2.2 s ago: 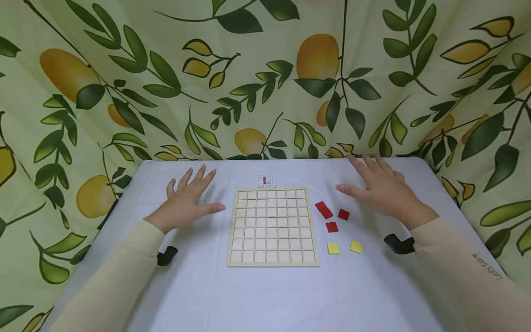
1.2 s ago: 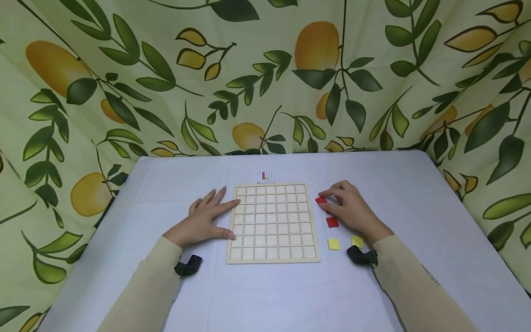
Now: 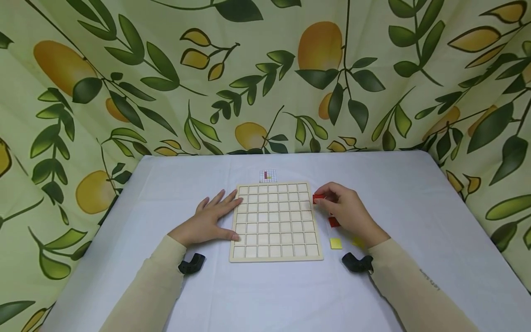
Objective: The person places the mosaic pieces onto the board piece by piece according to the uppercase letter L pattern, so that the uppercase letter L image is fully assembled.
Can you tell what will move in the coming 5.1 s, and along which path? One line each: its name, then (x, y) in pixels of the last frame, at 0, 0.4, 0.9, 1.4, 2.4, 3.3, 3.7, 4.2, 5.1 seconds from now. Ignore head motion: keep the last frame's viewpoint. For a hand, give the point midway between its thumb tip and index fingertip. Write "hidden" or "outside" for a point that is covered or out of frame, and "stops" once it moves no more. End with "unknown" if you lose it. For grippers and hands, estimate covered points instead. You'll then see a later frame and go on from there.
red square tile: (318, 198) (299, 199) (274, 193) (263, 197) stops
right hand: (320, 201) (302, 201) (277, 193) (265, 195) (276, 170) (334, 168) (346, 178) (339, 202) (341, 204)

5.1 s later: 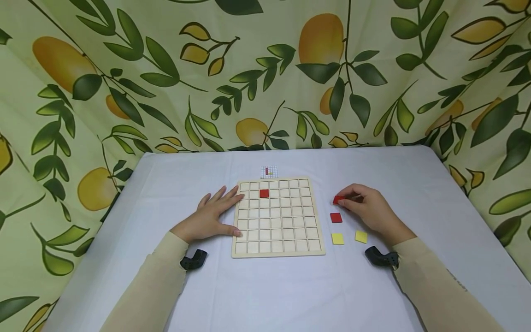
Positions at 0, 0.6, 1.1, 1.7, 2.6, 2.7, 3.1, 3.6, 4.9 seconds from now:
red square tile: (338, 200) (330, 196) (307, 205) (274, 198) (264, 202) stops
right hand: (343, 200) (334, 197) (310, 205) (277, 197) (264, 199) (263, 197) (270, 179) (290, 174) (362, 177)

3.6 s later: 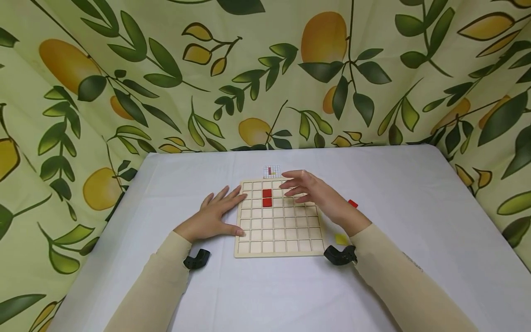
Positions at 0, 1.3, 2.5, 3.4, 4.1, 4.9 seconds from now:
red square tile: (353, 203) (353, 203) (352, 203) (339, 202) (301, 215) (269, 209)
right hand: (292, 174) (366, 176) (355, 206) (342, 202) (303, 216) (270, 209)

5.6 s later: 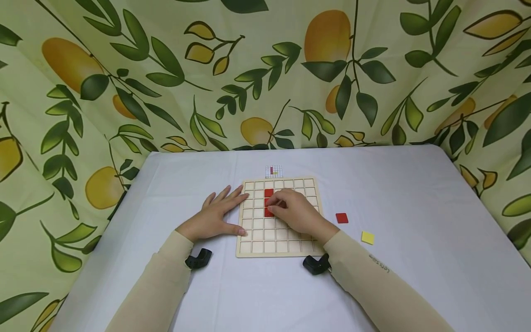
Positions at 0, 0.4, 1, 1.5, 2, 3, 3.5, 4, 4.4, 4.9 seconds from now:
red square tile: (342, 218) (342, 218) (342, 218) (342, 218) (342, 218) (342, 215) (338, 212) (329, 216) (309, 223) (281, 220)
right hand: (269, 209) (272, 194) (301, 197) (338, 190) (349, 195) (346, 218) (342, 213) (333, 216) (312, 225) (284, 221)

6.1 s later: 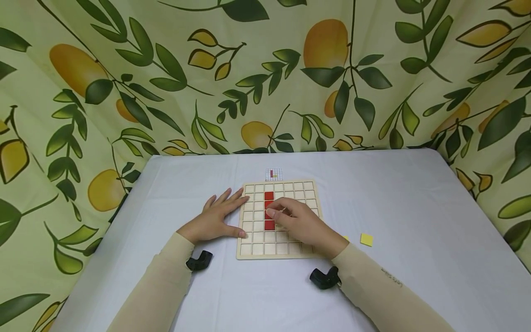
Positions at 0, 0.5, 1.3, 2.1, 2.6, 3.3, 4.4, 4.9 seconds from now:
yellow square tile: (346, 239) (346, 239) (346, 239) (342, 240) (342, 234) (339, 226) (311, 229) (286, 226)
right hand: (269, 213) (290, 192) (337, 199) (342, 238) (344, 237) (340, 230) (314, 230) (290, 227)

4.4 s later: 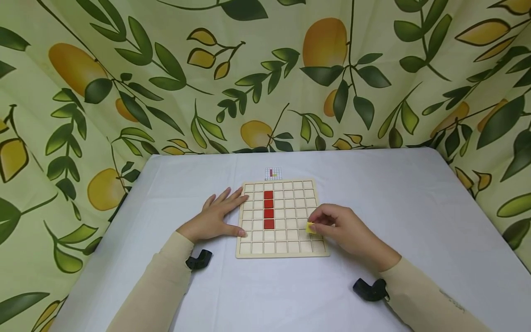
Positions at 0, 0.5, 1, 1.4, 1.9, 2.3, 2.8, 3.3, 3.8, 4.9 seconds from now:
yellow square tile: (310, 228) (286, 225) (280, 224) stops
yellow square tile: (365, 238) (365, 238) (365, 238) (365, 238) (365, 238) (365, 238) (365, 238) (364, 237) (363, 232) (341, 233)
right hand: (313, 229) (289, 226) (283, 223) (280, 219) (293, 195) (321, 194) (366, 199) (364, 230) (366, 235) (343, 233)

